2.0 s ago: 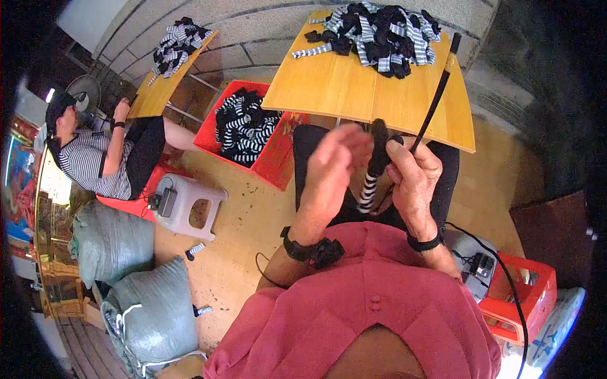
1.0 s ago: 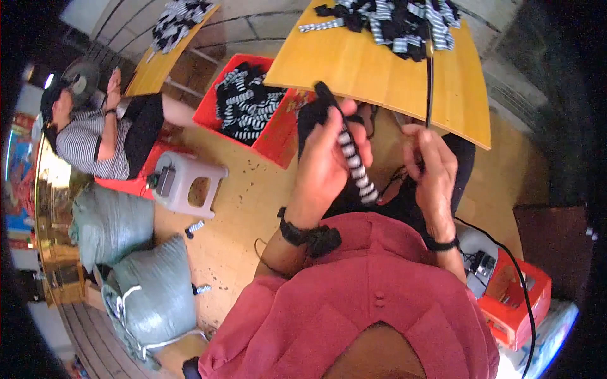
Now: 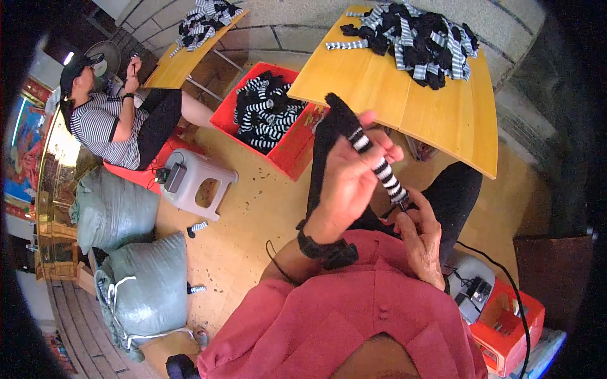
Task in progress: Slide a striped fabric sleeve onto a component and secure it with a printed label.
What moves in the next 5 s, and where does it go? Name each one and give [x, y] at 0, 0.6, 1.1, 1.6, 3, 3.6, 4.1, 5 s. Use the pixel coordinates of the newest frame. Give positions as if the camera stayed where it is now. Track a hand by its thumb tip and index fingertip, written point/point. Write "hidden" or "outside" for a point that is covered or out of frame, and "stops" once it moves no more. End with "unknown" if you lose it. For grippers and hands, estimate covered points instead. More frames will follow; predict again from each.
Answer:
striped fabric sleeve with black end: [368, 152] [371, 163] [384, 173] [380, 180] [371, 164] [372, 151] [373, 150] [367, 150]
thin black rod with gold band: [403, 208] hidden hidden hidden [403, 224] hidden hidden [395, 213]
left hand: [379, 149]/[370, 116] [344, 125]/[363, 114] [368, 145]/[394, 149] [359, 127]/[381, 144] [347, 122]/[376, 126] [323, 114]/[332, 104] [347, 121]/[327, 107] [333, 126]/[322, 111]
right hand: [402, 216]/[405, 195] [395, 215]/[395, 191] [397, 226]/[387, 189] [389, 216]/[393, 187] [396, 222]/[399, 190] [400, 221]/[401, 196] [398, 217]/[399, 196] [395, 219]/[394, 199]

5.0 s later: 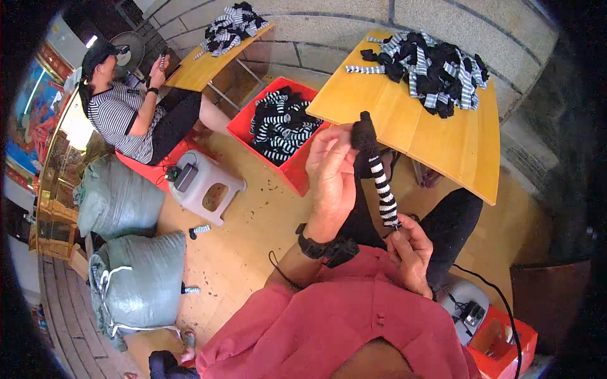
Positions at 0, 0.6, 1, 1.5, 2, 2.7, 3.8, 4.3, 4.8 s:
striped fabric sleeve with black end: [377, 169] [361, 160] [373, 175] [385, 184] [392, 202] [385, 192] [379, 184] [375, 177] [373, 167]
left hand: [349, 144]/[340, 130] [338, 122]/[347, 114] [369, 135]/[375, 120] [358, 138]/[379, 129] [383, 155]/[392, 180] [350, 133]/[372, 141] [346, 139]/[372, 136] [334, 139]/[338, 130] [356, 144]/[365, 136]
right hand: [396, 235]/[397, 216] [391, 238]/[393, 217] [397, 241]/[403, 215] [406, 241]/[409, 212] [406, 243]/[409, 211] [403, 244]/[407, 213] [403, 236]/[395, 210] [404, 237]/[399, 211] [399, 234]/[397, 208]

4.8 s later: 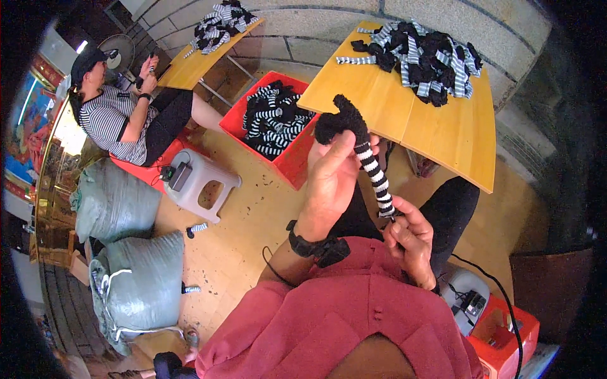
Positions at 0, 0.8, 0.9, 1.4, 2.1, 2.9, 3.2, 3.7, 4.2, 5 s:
striped fabric sleeve with black end: [365, 156] [382, 165] [379, 164] [387, 190] [371, 139] [351, 128] [363, 156] [333, 150] hidden hidden
thin black rod with gold band: hidden hidden hidden hidden [400, 201] [354, 137] [387, 141] [383, 149] [381, 138] [423, 123]
left hand: [346, 133]/[356, 125] [370, 140]/[380, 143] [361, 127]/[377, 131] [361, 123]/[379, 139] [358, 114]/[369, 120] [365, 132]/[370, 134] [357, 129]/[363, 133] [331, 137]/[337, 132] [292, 130]/[285, 126] [339, 142]/[344, 144]
right hand: [395, 224]/[392, 198] [398, 223]/[395, 195] [398, 224]/[395, 196] [389, 229]/[391, 199] [404, 224]/[403, 200] [370, 186]/[380, 174] [376, 198]/[373, 203] [377, 193]/[373, 196] [386, 178]/[376, 183] [426, 151]/[415, 154]

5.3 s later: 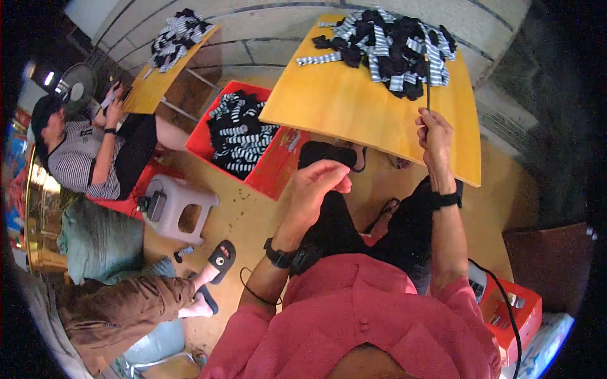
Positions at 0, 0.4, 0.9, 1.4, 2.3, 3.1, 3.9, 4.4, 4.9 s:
thin black rod with gold band: [428, 85] [406, 71] [392, 75] [440, 29] [402, 116] [413, 127] stops
inside-out striped fabric sleeve: hidden hidden hidden [429, 53] [326, 156] [339, 177] [383, 199] [377, 198] [383, 208]
left hand: [341, 169]/[346, 171] [358, 175]/[363, 178] [358, 180]/[363, 181] [360, 180]/[365, 182] [323, 148]/[333, 142] [351, 176]/[344, 172] [379, 207]/[374, 194] [385, 216]/[376, 208] [384, 217]/[378, 210]
right hand: [424, 112]/[418, 113] [407, 91]/[407, 94] [393, 85]/[393, 89] [437, 51]/[433, 53] [417, 132]/[419, 129] [354, 216]/[361, 193] [395, 199]/[389, 201] [387, 213]/[384, 211] [390, 209]/[385, 212]

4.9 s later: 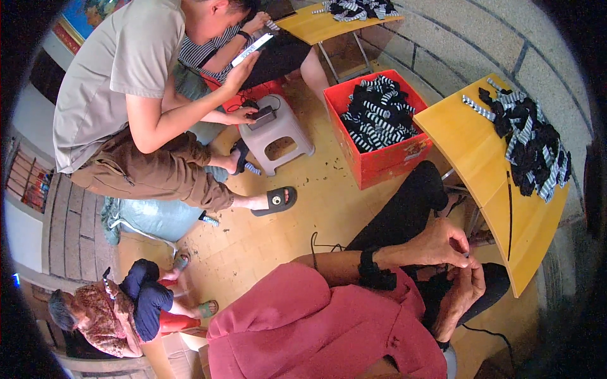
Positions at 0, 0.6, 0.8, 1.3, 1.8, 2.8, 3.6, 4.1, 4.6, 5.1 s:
inside-out striped fabric sleeve: [466, 255] [460, 255] [463, 251] [463, 253] [463, 254] [462, 259] [459, 254] [453, 251] [453, 251] [459, 244]
left hand: [465, 261]/[462, 254] [456, 257]/[460, 248] [458, 255]/[465, 246] [458, 261]/[463, 249] [460, 257]/[466, 250] [454, 226]/[462, 224] [429, 228]/[435, 224] [450, 251]/[454, 238] [453, 256]/[458, 242] [456, 261]/[455, 252]
right hand: [468, 260]/[463, 260] [461, 264]/[457, 264] [462, 262]/[459, 263] [462, 263]/[459, 265] [463, 263]/[460, 263] [477, 264]/[468, 254] [483, 268]/[491, 255] [451, 259]/[454, 255] [451, 257]/[449, 254] [459, 259]/[456, 258]

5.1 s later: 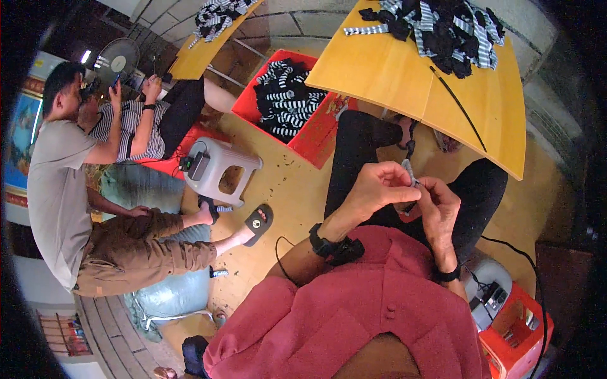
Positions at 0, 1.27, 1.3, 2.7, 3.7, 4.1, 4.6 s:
inside-out striped fabric sleeve: [409, 172] [411, 160] [412, 161] [432, 174] [443, 181] [433, 164] [445, 177]
left hand: [413, 191]/[408, 183] [403, 189]/[401, 174] [403, 192]/[402, 176] [416, 190]/[412, 189] [415, 184]/[413, 160] [411, 198]/[417, 178] [416, 186]/[421, 179]
right hand: [419, 186]/[416, 186] [425, 186]/[423, 187] [424, 186]/[422, 188] [420, 199]/[431, 201] [426, 200]/[421, 199] [429, 196]/[424, 195] [430, 201]/[425, 204]

